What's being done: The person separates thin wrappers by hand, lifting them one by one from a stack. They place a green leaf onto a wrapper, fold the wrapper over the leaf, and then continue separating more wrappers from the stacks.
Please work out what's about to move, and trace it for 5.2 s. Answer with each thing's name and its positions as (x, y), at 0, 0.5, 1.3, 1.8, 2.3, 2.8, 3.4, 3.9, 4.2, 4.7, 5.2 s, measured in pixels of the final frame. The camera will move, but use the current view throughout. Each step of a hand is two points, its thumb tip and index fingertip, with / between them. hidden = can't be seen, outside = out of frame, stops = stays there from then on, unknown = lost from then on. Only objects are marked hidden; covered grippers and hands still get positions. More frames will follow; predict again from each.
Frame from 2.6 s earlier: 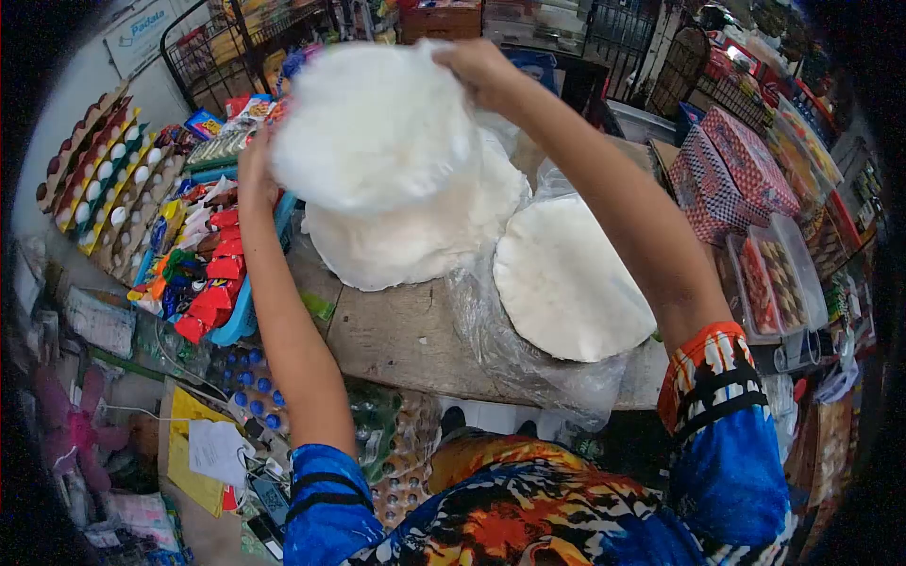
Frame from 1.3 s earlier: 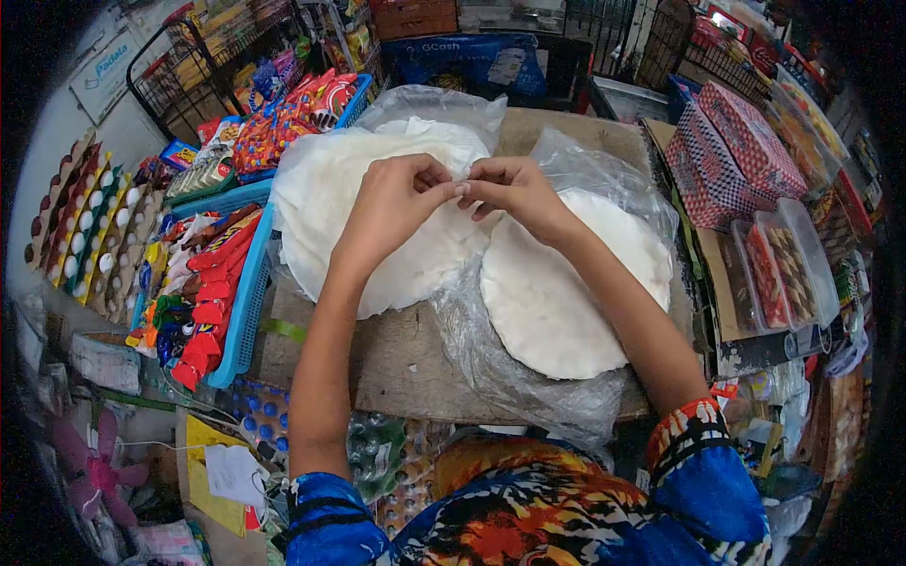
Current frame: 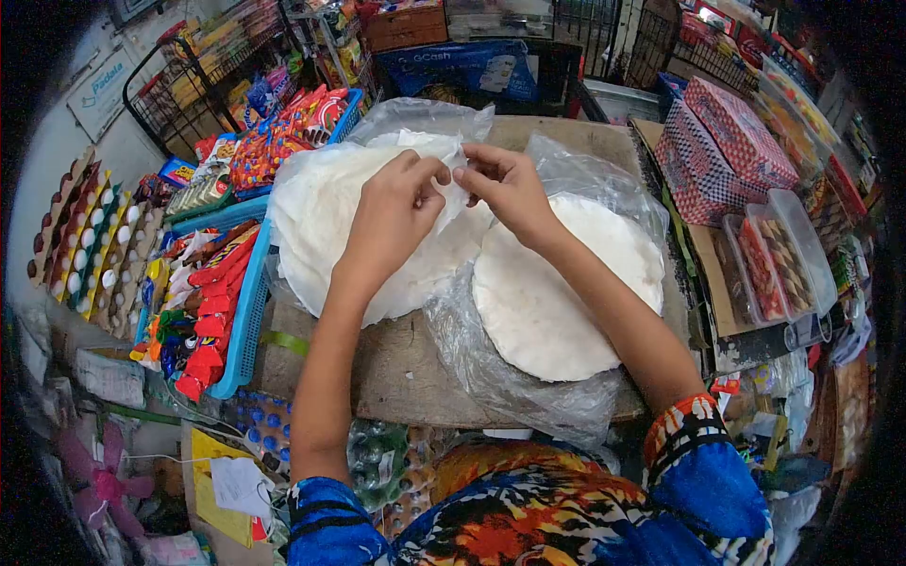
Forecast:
thin white round wrapper: (447, 198) (440, 189) (433, 192) (412, 178) (391, 191) (428, 207) (388, 182) (391, 175) (358, 153) (360, 154) (327, 192)
thin white round wrapper: (453, 195) (450, 185) (448, 189) (446, 176) (443, 191) (473, 215) (473, 172) (508, 166) (506, 136) (539, 103) (597, 71)
left hand: (432, 196)/(439, 181) (423, 178)/(416, 163) (422, 175)/(403, 178) (384, 156)/(379, 152) (346, 133)/(348, 134) (429, 152)/(440, 149) (358, 141)/(352, 138) (329, 125)/(342, 120) (276, 138)/(282, 135) (273, 145)/(286, 140) (274, 181)/(262, 183)
right hand: (454, 173)/(454, 154) (468, 179)/(456, 152) (449, 173)/(451, 173) (473, 141)/(470, 149) (475, 134)/(474, 144) (449, 158)/(449, 146) (487, 112)/(493, 120) (539, 91)/(532, 100) (571, 88)/(563, 92) (628, 46)/(622, 45) outside

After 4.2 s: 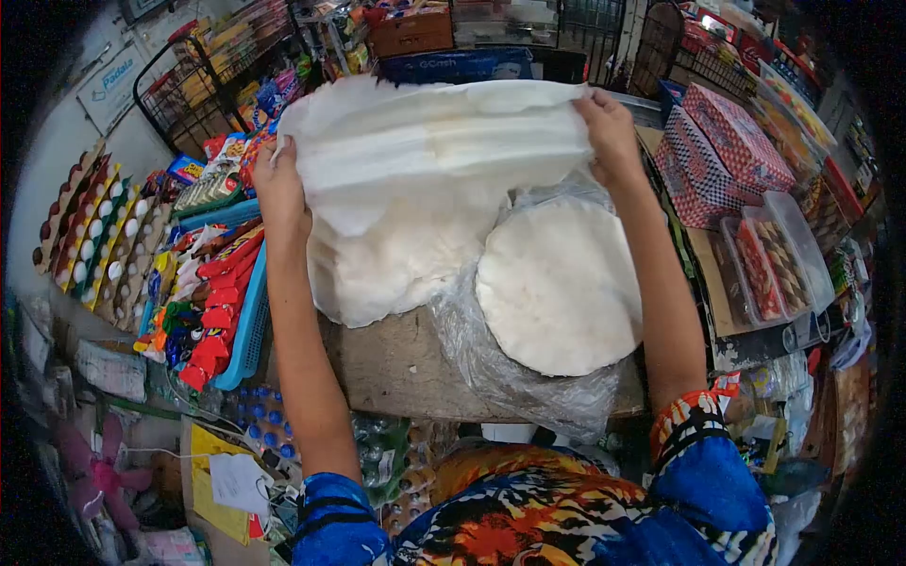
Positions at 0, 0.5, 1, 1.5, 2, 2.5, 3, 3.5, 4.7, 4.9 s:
thin white round wrapper: (368, 153) (370, 154) (336, 191) (316, 207) (352, 192) (375, 205) (375, 205) (375, 205) (375, 205) hidden
thin white round wrapper: (510, 139) (543, 107) (599, 77) (313, 114) (350, 191) stops
green leaf strip: hidden hidden hidden hidden hidden (636, 304) hidden hidden (613, 273) (616, 277)
left hand: (289, 136)/(295, 133) (286, 143)/(298, 139) (285, 178)/(273, 181) (261, 169)/(251, 161) (294, 145)/(294, 129) (598, 342)/(607, 335) (652, 324)/(641, 310) (646, 305)/(632, 298) (608, 259)/(593, 264) (605, 270)/(596, 263)
right hand: (572, 95)/(565, 98) (627, 53)/(622, 53) outside (334, 18)/(346, 25) (526, 168)/(523, 158) (670, 325)/(672, 316) (670, 315)/(669, 306) (663, 303)/(662, 301) (648, 310)/(653, 295) (644, 292)/(663, 274)

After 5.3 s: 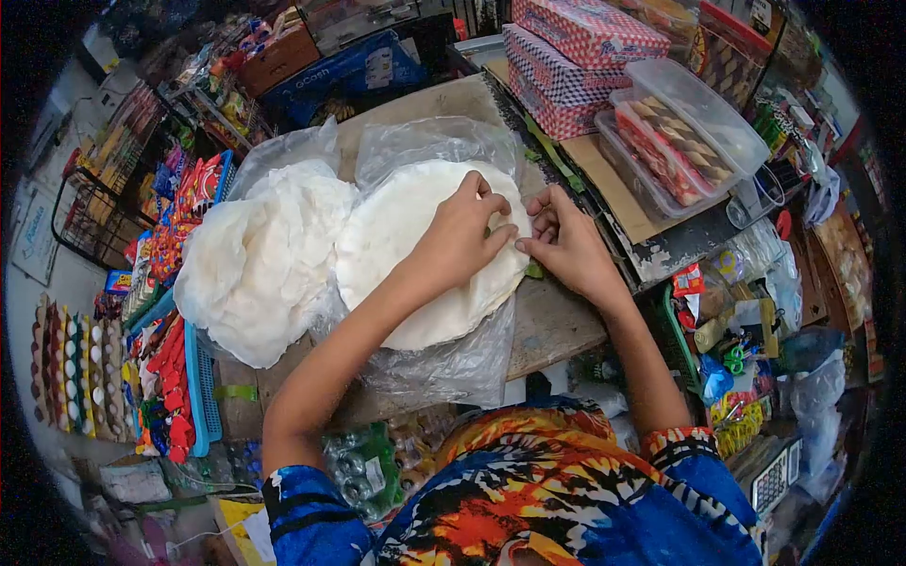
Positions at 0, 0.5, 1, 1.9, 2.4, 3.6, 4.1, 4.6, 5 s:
thin white round wrapper: (429, 248) (430, 249) (428, 252) (431, 251) (431, 251) (429, 252) (426, 250) (411, 295) (415, 282)
green leaf strip: (469, 230) (471, 230) (472, 229) hidden hidden (480, 225) (466, 251) (452, 276) (442, 296)
round stack of white wrappers: (432, 255) (432, 255) (432, 255) (432, 255) (432, 255) (432, 255) (430, 254) (421, 314) (423, 320)
left hand: (494, 223)/(510, 208) (497, 230)/(500, 219) (483, 200)/(489, 179) (507, 218)/(510, 202) (495, 230)/(517, 222) (481, 273)/(493, 215) (494, 352)/(494, 325) (467, 407)/(437, 373) (465, 414)/(430, 376)
right hand: (521, 246)/(534, 211) (530, 245)/(540, 216) (529, 242)/(541, 220) (529, 241)/(545, 223) (528, 243)/(545, 225) (528, 243)/(531, 213) (481, 277)/(452, 273) (401, 374)/(390, 372) (380, 267)/(385, 255)

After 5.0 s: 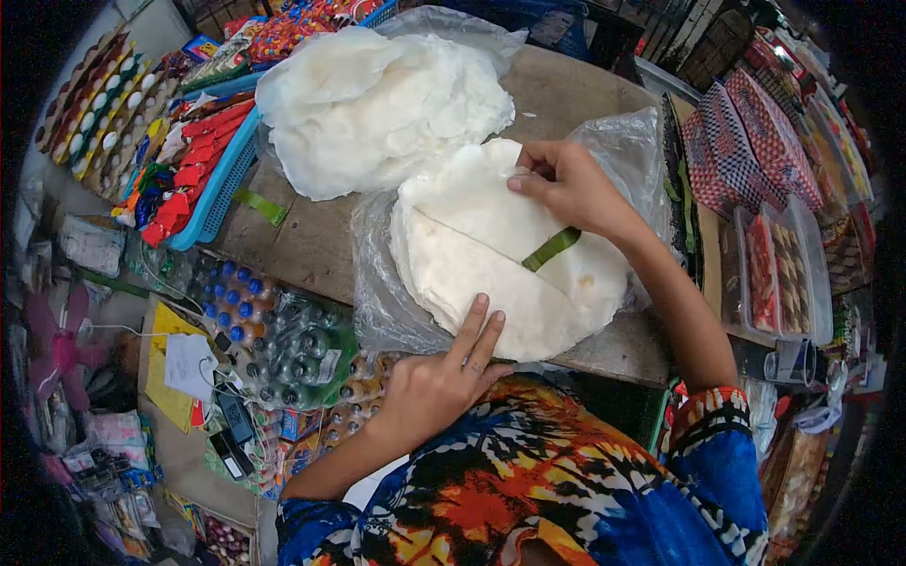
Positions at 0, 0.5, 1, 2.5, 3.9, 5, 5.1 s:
thin white round wrapper: (510, 219) (512, 210) (582, 187) (567, 185) (569, 165) (581, 164) (582, 162)
green leaf strip: (551, 249) (534, 275) (616, 240) (628, 186) (629, 183) stops
round stack of white wrappers: (507, 258) (529, 240) stops
left hand: (498, 370)/(498, 314) (430, 270)/(419, 242) (452, 288)/(434, 249) (496, 120)/(532, 151) (494, 194)/(494, 147) (507, 196)/(552, 139) (509, 196)/(547, 153)
right hand: (515, 183)/(522, 176) (441, 227)/(450, 193) (623, 145)/(626, 150) (614, 119)/(617, 108) (521, 187)/(520, 184) (526, 203)/(529, 195) (525, 203)/(526, 191)

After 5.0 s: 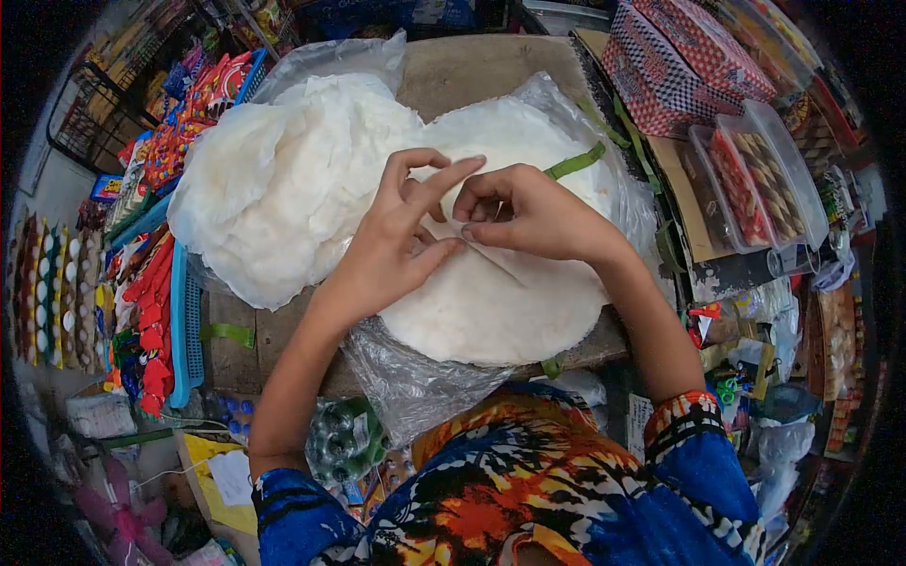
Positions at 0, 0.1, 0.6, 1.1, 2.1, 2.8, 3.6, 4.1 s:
thin white round wrapper: (512, 170) (512, 169) (489, 186) (484, 185) (474, 177) (473, 188) (472, 175) (465, 177)
left hand: (449, 239)/(471, 161) (450, 239)/(472, 178) (422, 191)/(423, 186) (454, 228)/(450, 219) (444, 252)/(474, 235) (460, 256)/(484, 244) (460, 216)/(436, 209) (451, 223)/(439, 218)
right hand: (471, 237)/(471, 223) (470, 240)/(466, 223) (508, 212)/(505, 204) (496, 226)/(491, 223) (505, 177)/(505, 176) (484, 213)/(484, 203) (499, 188)/(511, 185) (481, 231)/(473, 202)

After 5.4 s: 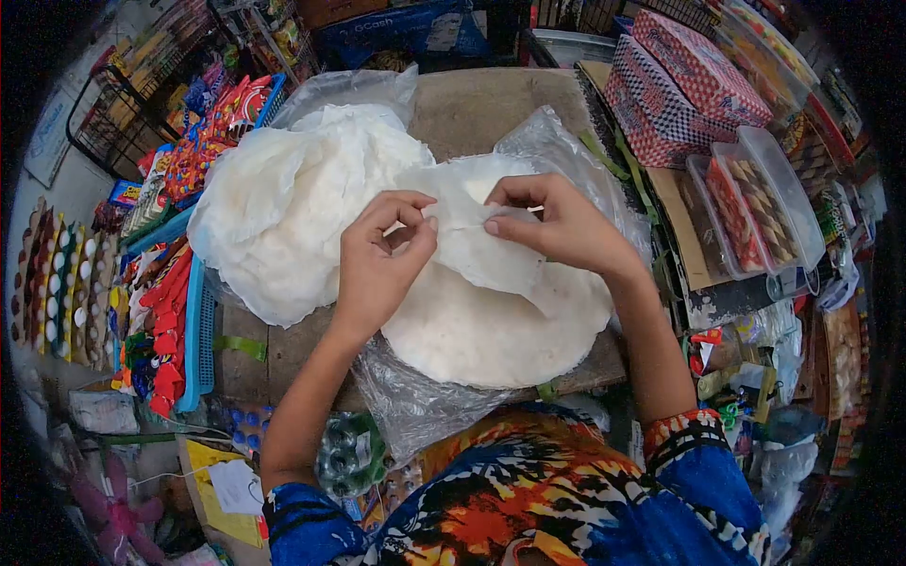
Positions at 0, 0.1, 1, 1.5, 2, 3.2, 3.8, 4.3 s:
thin white round wrapper: (481, 233) (480, 241) (485, 247) (490, 259) (491, 262) (499, 220) stops
left hand: (432, 220)/(422, 234) (445, 236)/(434, 245) (422, 247)/(459, 211) (437, 235)/(454, 218) (441, 236)/(457, 214) (432, 225)/(440, 198) stops
right hand: (489, 229)/(498, 222) (477, 237)/(489, 225) (487, 214)/(495, 214) (503, 214)/(479, 205) (456, 212)/(473, 223) (515, 153)/(517, 161) (519, 152)/(521, 162) (514, 159)/(519, 165)

